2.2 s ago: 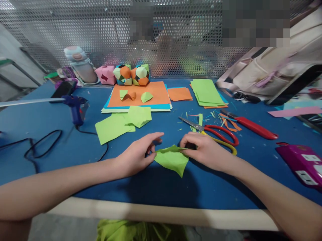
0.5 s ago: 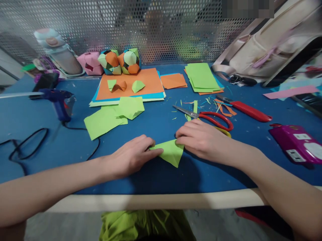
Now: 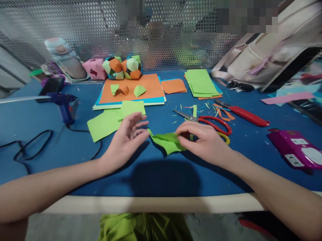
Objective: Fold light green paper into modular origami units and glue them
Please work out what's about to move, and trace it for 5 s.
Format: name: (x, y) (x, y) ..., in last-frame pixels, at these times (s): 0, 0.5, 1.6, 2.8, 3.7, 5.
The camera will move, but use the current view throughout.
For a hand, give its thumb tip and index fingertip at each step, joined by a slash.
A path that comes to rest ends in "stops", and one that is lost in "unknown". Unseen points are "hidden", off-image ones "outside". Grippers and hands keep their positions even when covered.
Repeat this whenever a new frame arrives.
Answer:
creased light green paper square: (168, 142) (161, 144) (157, 141) (163, 143) (170, 157) (167, 145)
left hand: (147, 132)/(146, 116) (161, 149)/(162, 142) (160, 151)/(158, 140) (159, 158)/(157, 141) (159, 165)/(159, 154) (161, 157)/(156, 146)
right hand: (180, 136)/(177, 141) (175, 140)/(168, 141) (169, 150)/(162, 152) (159, 147)/(164, 136) (162, 137)/(165, 140) (170, 126)/(170, 137)

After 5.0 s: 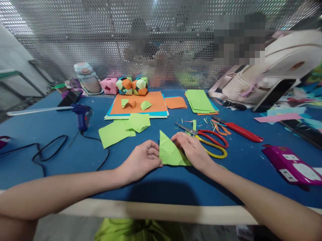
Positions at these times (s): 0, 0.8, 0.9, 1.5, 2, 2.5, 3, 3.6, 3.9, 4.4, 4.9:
creased light green paper square: (170, 153) (163, 143) (163, 142) (163, 153) (164, 154) (167, 145) (164, 152) (168, 142) (171, 143) (161, 152) (162, 150)
left hand: (165, 164)/(161, 153) (161, 153)/(154, 144) (161, 152)/(154, 144) (160, 149)/(163, 138) (161, 157)/(163, 156) (155, 143)/(155, 147) (163, 158)/(164, 156) (152, 138)/(151, 140) (153, 135)/(153, 127) (159, 146)/(159, 129) (155, 149)/(158, 126)
right hand: (173, 136)/(173, 146) (174, 140)/(178, 149) (174, 140)/(179, 148) (172, 153)/(170, 155) (168, 157)/(167, 158) (184, 146)/(181, 147) (170, 155)/(165, 156) (183, 141)/(178, 144) (178, 139)/(176, 140) (167, 157)/(163, 146) (167, 160)/(161, 143)

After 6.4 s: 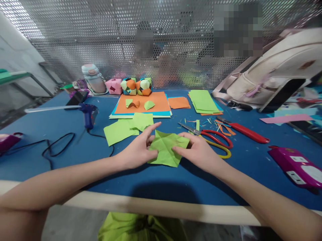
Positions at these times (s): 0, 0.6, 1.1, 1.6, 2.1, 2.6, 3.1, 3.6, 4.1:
creased light green paper square: (168, 149) (168, 148) (166, 151) (161, 151) (160, 154) (163, 154) (164, 145) (169, 148) (163, 147)
left hand: (160, 154)/(161, 125) (162, 148)/(164, 145) (166, 147)/(170, 142) (160, 140)/(163, 137) (158, 142)/(161, 139) (159, 145)/(163, 139) (158, 140)/(158, 134) (160, 140)/(161, 141) (154, 131)/(159, 133)
right hand: (174, 148)/(173, 143) (174, 145)/(173, 145) (173, 144)/(174, 144) (169, 146)/(172, 149) (170, 146)/(170, 152) (174, 138)/(175, 145) (176, 138)/(177, 141) (173, 139)/(174, 141) (170, 141)/(170, 141)

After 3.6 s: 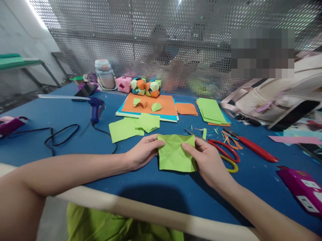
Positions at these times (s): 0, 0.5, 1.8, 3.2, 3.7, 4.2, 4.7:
creased light green paper square: (176, 153) (170, 151) (172, 155) stops
left hand: (168, 143)/(168, 144) (162, 133)/(167, 136) (168, 156)/(172, 141) (170, 152)/(168, 143) (167, 143)/(165, 141) (167, 142)/(167, 142) (169, 142)/(169, 144)
right hand: (182, 144)/(181, 146) (177, 146)/(176, 146) (177, 149)/(178, 148) (180, 146)/(179, 148) stops

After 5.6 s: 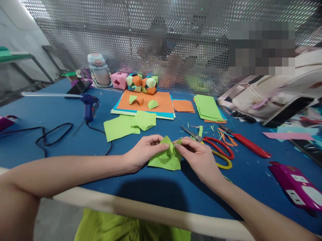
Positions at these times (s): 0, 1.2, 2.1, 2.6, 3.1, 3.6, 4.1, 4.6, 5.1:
creased light green paper square: (167, 155) (167, 155) (168, 152) (169, 156) (166, 153) (167, 153) (168, 159) (171, 163) (171, 167)
left hand: (172, 146)/(167, 148) (169, 143)/(165, 145) (169, 146)/(166, 142) (166, 153)/(168, 148) (165, 151)/(166, 145) (164, 151)/(166, 146) (167, 151)/(170, 152) (168, 155)/(166, 160) (169, 156)/(169, 160)
right hand: (175, 145)/(174, 149) (170, 154)/(170, 149) (171, 148)/(171, 148) (171, 151)/(171, 154) (178, 145)/(176, 148) (177, 145)/(178, 146) (176, 147)/(180, 148) (176, 149)/(176, 152) (176, 152)/(176, 156)

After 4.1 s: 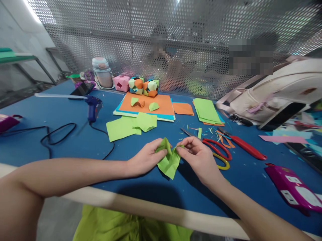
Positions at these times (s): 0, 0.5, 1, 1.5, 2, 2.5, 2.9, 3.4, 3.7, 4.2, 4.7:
creased light green paper square: (169, 159) (171, 163) (172, 166) (171, 166) (169, 162) (169, 163) (168, 166) (169, 167) (169, 169) (170, 173) (167, 176)
left hand: (168, 151)/(171, 152) (169, 155)/(167, 159) (170, 156)/(170, 160) (171, 154)/(168, 159) (170, 153)/(166, 155) (171, 153)/(166, 156) (170, 155)/(168, 157) (169, 155)/(170, 156) (168, 158)/(171, 158) (171, 159)/(173, 160) (167, 164)/(170, 163)
right hand: (177, 147)/(181, 148) (176, 149)/(176, 152) (176, 152)/(177, 156) (175, 151)/(176, 155) (173, 154)/(172, 150) (174, 154)/(175, 157) (174, 155)/(172, 157) (175, 155)/(170, 155) (177, 158)/(170, 159) (178, 163)/(171, 167) (175, 168)/(170, 171)

